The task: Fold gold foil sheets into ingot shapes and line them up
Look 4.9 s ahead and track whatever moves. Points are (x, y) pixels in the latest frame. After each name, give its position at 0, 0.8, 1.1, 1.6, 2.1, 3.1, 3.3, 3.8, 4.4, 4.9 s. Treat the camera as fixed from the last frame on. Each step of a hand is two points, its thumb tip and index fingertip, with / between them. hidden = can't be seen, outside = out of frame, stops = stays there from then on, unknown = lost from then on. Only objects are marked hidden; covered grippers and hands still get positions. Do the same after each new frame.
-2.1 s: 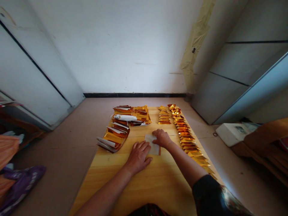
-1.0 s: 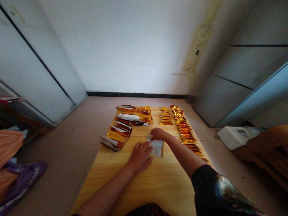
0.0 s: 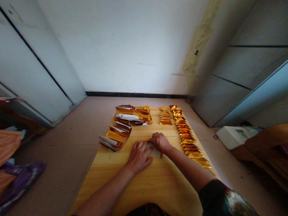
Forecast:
right hand: (151, 142)/(149, 142) (153, 145)/(151, 144) (160, 147)/(158, 146) (162, 145)/(159, 144) (164, 145)/(161, 145) (164, 150)/(161, 144) (165, 148)/(162, 145) (163, 146)/(162, 147) (163, 147)/(162, 148) (168, 143)/(163, 142)

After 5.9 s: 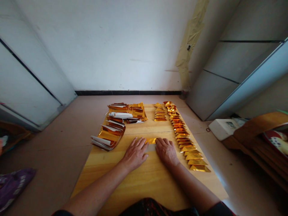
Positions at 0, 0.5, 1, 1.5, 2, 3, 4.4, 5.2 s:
left hand: (147, 154)/(149, 143) (144, 155)/(148, 145) (142, 155)/(146, 147) (142, 155)/(147, 147) (142, 152)/(148, 144) (148, 152)/(151, 143) (148, 152)/(150, 144) (146, 150)/(147, 143)
right hand: (157, 146)/(155, 142) (158, 146)/(156, 142) (158, 146)/(156, 142) (158, 146)/(156, 141) (158, 145)/(156, 140) (153, 146)/(148, 141) (148, 146)/(148, 139) (156, 153)/(153, 143)

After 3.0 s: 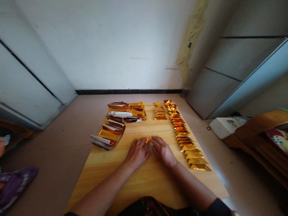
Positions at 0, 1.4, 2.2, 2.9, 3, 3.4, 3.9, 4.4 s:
left hand: (148, 152)/(150, 142) (148, 151)/(150, 143) (146, 150)/(147, 142) (148, 149)/(149, 144) (147, 147)/(149, 145) stops
right hand: (153, 145)/(148, 140) (148, 145)/(147, 138) (156, 152)/(153, 142) (153, 146)/(152, 145) (153, 146)/(152, 145) (154, 146)/(152, 145) (152, 142)/(152, 143) (151, 143)/(152, 143)

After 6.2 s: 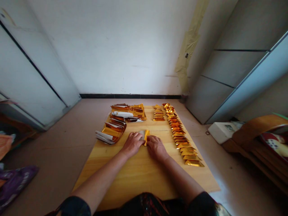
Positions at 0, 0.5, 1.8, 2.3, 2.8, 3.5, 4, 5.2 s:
left hand: (144, 143)/(145, 143) (140, 150)/(143, 146) (140, 147)/(142, 149) (137, 150)/(141, 150) (135, 153)/(141, 146) (136, 155)/(142, 146) (137, 154)/(142, 149) (142, 147)/(142, 148)

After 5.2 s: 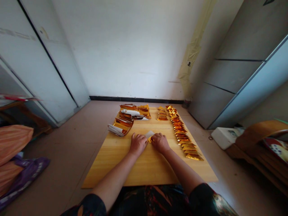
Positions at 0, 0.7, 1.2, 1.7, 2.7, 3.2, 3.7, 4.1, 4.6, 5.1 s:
right hand: (153, 140)/(152, 140) (151, 146)/(150, 147) (151, 145)/(152, 148) (151, 143)/(152, 145) (153, 145)/(151, 143) (153, 142)/(153, 143) (152, 139)/(153, 141) (152, 140)/(153, 141) (151, 143)/(150, 142) (153, 142)/(151, 143)

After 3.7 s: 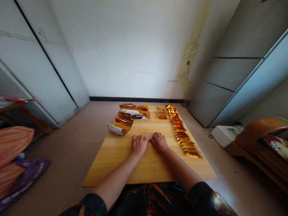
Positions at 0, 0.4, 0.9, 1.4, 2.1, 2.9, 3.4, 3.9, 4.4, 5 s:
right hand: (152, 138)/(152, 140) (151, 139)/(153, 140) (151, 142)/(149, 141) (153, 141)/(151, 142) (151, 138)/(152, 139) (152, 138)/(152, 139) (154, 137)/(153, 138) (154, 138)/(151, 137) (149, 144)/(149, 146) (150, 146)/(147, 147)

